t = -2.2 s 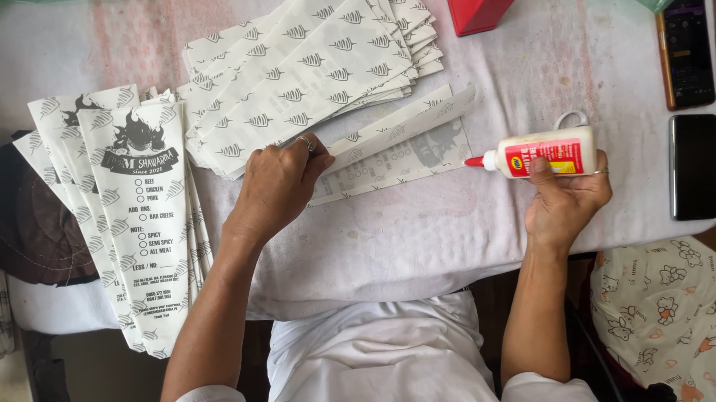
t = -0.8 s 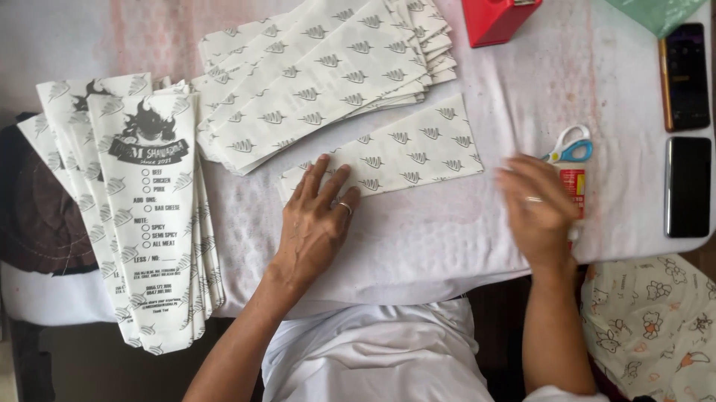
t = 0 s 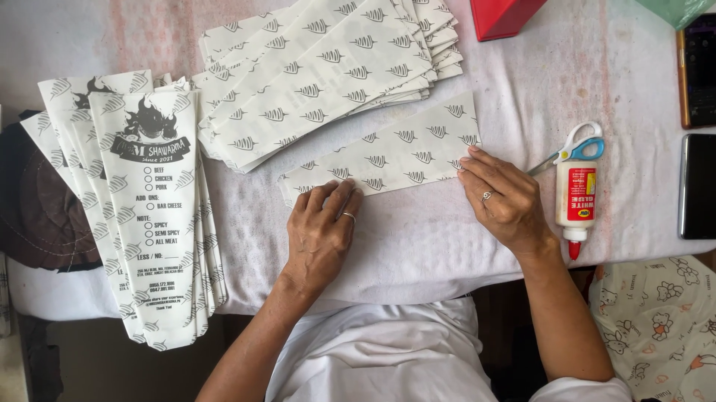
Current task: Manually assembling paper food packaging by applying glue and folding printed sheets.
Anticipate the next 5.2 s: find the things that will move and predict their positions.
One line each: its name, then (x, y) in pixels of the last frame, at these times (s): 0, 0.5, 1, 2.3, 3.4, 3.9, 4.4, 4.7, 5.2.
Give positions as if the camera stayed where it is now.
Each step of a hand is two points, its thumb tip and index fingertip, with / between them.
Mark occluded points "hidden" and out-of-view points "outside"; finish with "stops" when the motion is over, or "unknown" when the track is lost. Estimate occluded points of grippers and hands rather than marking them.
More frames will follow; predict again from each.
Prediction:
white glue bottle with red tip: (576, 201) (576, 201) (576, 201) (576, 201) (576, 201) (569, 205) (502, 178) (535, 168) (536, 163)
printed paper shawarma wrapper: (384, 153) (382, 154) (381, 159) (386, 152) (161, 211) (151, 215) stops
printed paper shawarma wrapper: (327, 77) (327, 77) (327, 77) (327, 77) (383, 151) (393, 155) (407, 154) stops
left hand: (352, 201)/(358, 196) (368, 196)/(357, 195) (326, 194)/(296, 173) (344, 189)/(347, 154) (120, 231)/(85, 214) (364, 198)/(360, 182) (339, 170)/(341, 174) (340, 170)/(339, 172) (339, 164)/(337, 168)
right hand: (461, 170)/(457, 173) (410, 170)/(409, 165) (417, 182)/(430, 101) (396, 213)/(418, 142) (453, 162)/(417, 152) (556, 207)/(577, 191) (480, 189)/(518, 167) (517, 173)/(560, 154) (523, 166)/(565, 150)

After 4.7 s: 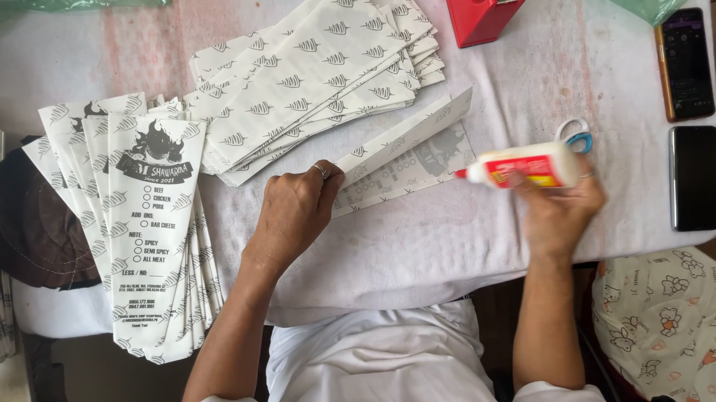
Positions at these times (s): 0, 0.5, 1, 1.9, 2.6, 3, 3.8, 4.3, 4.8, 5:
white glue bottle with red tip: (522, 169) (523, 164) (367, 201) (559, 194) (559, 194) (559, 194) (559, 194) (559, 194) (563, 195) (565, 188)
printed paper shawarma wrapper: (397, 156) (393, 159) (386, 155) (381, 168) (380, 168) (371, 175) (385, 284) (151, 232) stops
printed paper shawarma wrapper: (304, 80) (304, 80) (304, 80) (304, 80) (304, 80) (304, 80) (298, 81) (377, 159) (388, 159) (392, 158)
left hand: (331, 179)/(330, 181) (330, 173)/(329, 177) (327, 164)/(329, 167) (356, 212)/(359, 207) (357, 226)/(362, 205) (309, 242)/(292, 240) (349, 297)/(350, 286) (172, 208)/(170, 200) (357, 205)/(355, 189) (352, 194)/(352, 194)
right hand: (507, 175)/(547, 154) (512, 168)/(552, 150) (361, 215)/(382, 188) (458, 178)/(452, 179) (375, 175)/(368, 165) (413, 181)/(420, 117) (364, 101)/(355, 58) (413, 181)/(408, 177) (547, 198)/(568, 184) (561, 197)/(578, 180)

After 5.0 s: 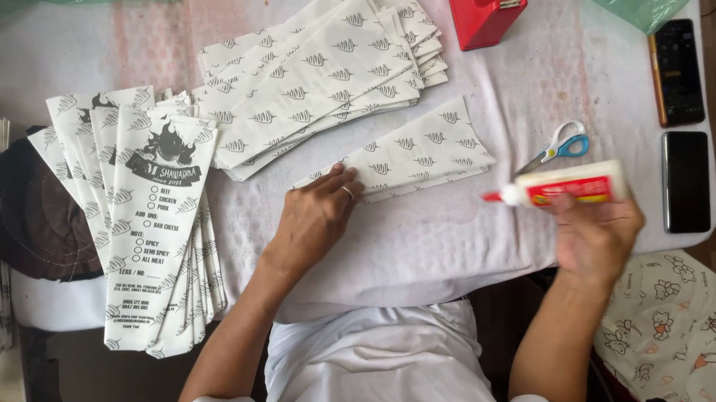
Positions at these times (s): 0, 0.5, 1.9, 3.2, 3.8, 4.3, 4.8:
white glue bottle with red tip: (565, 188) (519, 173) (541, 180) (559, 201) (559, 201) (576, 196) (474, 187)
printed paper shawarma wrapper: (397, 156) (402, 150) (390, 164) (382, 250) (150, 223) stops
printed paper shawarma wrapper: (310, 76) (310, 76) (310, 76) (308, 82) (384, 166) (386, 166) (394, 166)
left hand: (357, 191)/(357, 191) (343, 166)/(335, 176) (351, 223)/(363, 193) (376, 280)/(393, 262) (139, 225)/(152, 200) (364, 202)/(363, 191) (342, 173)/(340, 179)
right hand: (560, 196)/(578, 180) (510, 179)/(543, 162) (550, 181)/(577, 163) (371, 112)/(354, 70) (441, 192)/(442, 171) (574, 201)/(585, 192) (461, 200)/(494, 179)

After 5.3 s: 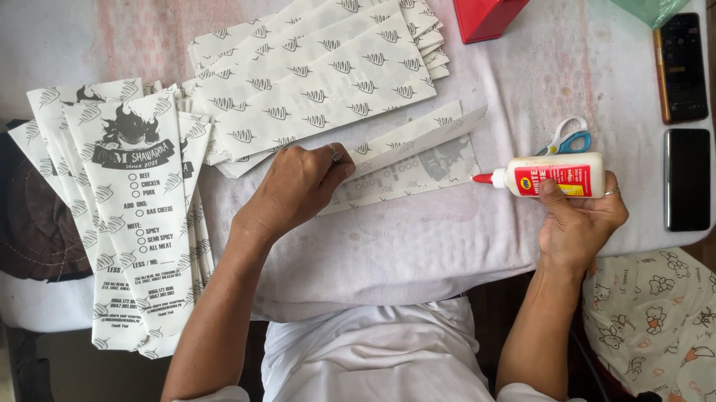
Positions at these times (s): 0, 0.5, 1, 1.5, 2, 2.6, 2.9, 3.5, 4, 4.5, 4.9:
white glue bottle with red tip: (548, 176) (412, 187) (541, 176) (562, 185) stops
printed paper shawarma wrapper: (392, 162) (389, 160) (380, 167) (384, 163) (379, 166) (381, 163) (381, 165) (377, 169) (386, 167) (396, 278) (151, 224)
printed paper shawarma wrapper: (327, 89) (327, 89) (327, 89) (327, 89) (327, 89) (327, 89) (327, 89) (327, 89) (327, 89) (318, 91) (395, 163)
left hand: (346, 165)/(329, 178) (344, 158)/(338, 162) (350, 209)/(354, 196) (353, 221)/(366, 197) (333, 220)/(333, 214) (346, 211)/(353, 206) (358, 231)/(369, 203) (370, 181)/(360, 157) (317, 206)/(313, 169) (360, 290)/(356, 248) (130, 218)/(122, 192)
right hand: (542, 178)/(572, 173) (404, 199)/(433, 177) (543, 177)/(573, 161) (378, 235)/(391, 171) (457, 189)/(458, 177) (456, 181)/(457, 182) (448, 224)/(455, 178) (398, 180)/(413, 121) (420, 196)/(457, 109) (371, 122)/(364, 87) (462, 186)/(429, 159)

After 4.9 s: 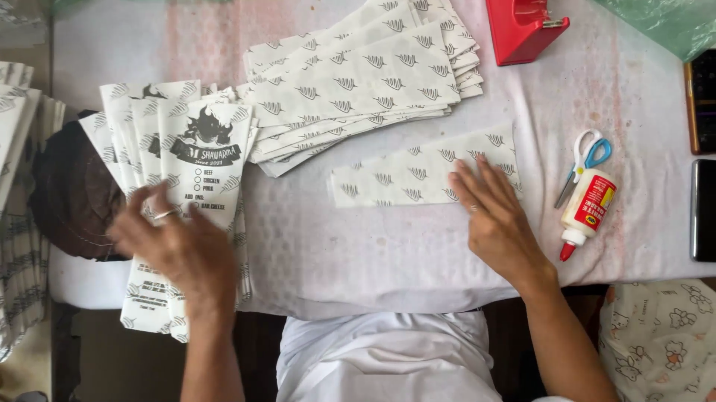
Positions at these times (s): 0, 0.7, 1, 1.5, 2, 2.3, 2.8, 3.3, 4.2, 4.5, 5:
white glue bottle with red tip: (586, 207) (597, 215) (529, 210) (587, 202) (572, 198) (465, 200) (535, 198) (584, 213) stops
printed paper shawarma wrapper: (427, 172) (429, 168) (434, 170) (439, 171) (438, 172) (438, 170) (426, 172) (433, 171) (400, 244) (131, 181) (183, 202)
printed paper shawarma wrapper: (358, 78) (358, 78) (358, 78) (358, 78) (358, 78) (358, 78) (358, 78) (358, 78) (354, 80) (410, 146) (427, 174)
left hand: (179, 206)/(176, 180) (387, 198)/(395, 187) (384, 199)/(381, 192) (372, 175)/(368, 179) (373, 173)/(369, 175) (371, 167)/(369, 168) (374, 207)/(395, 191) (382, 230)/(400, 204) (351, 293)/(351, 290) (170, 247)/(131, 241) (339, 210)/(337, 201)
right hand: (490, 199)/(460, 171) (594, 223)/(607, 209) (519, 218)/(541, 206) (574, 209)/(620, 198) (565, 204)/(601, 192) (453, 209)/(484, 192) (536, 204)/(555, 191) (423, 236)/(443, 189) (408, 123)/(389, 75) (461, 153)/(438, 149) (572, 215)/(592, 197)

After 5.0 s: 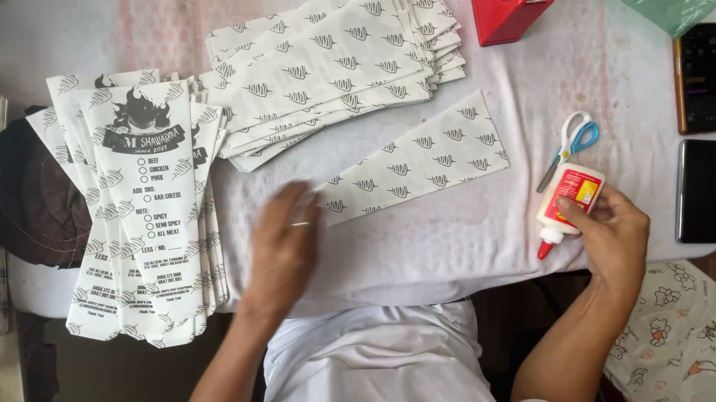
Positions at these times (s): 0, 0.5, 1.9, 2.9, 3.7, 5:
white glue bottle with red tip: (568, 203) (507, 195) (386, 203) (573, 196) (573, 196) (490, 188)
printed paper shawarma wrapper: (408, 165) (416, 160) (416, 156) (409, 163) (235, 202) (142, 203)
printed paper shawarma wrapper: (319, 65) (319, 65) (319, 65) (319, 65) (329, 65) (391, 159)
left hand: (319, 206)/(316, 196) (370, 195)/(369, 193) (349, 168)/(344, 174) (361, 218)/(380, 205) (184, 259)/(150, 246) (348, 199)/(351, 190)
right hand: (559, 201)/(579, 182) (502, 206)/(539, 189) (390, 217)/(412, 195) (436, 222)/(454, 170) (372, 116)/(351, 75) (485, 199)/(512, 182)

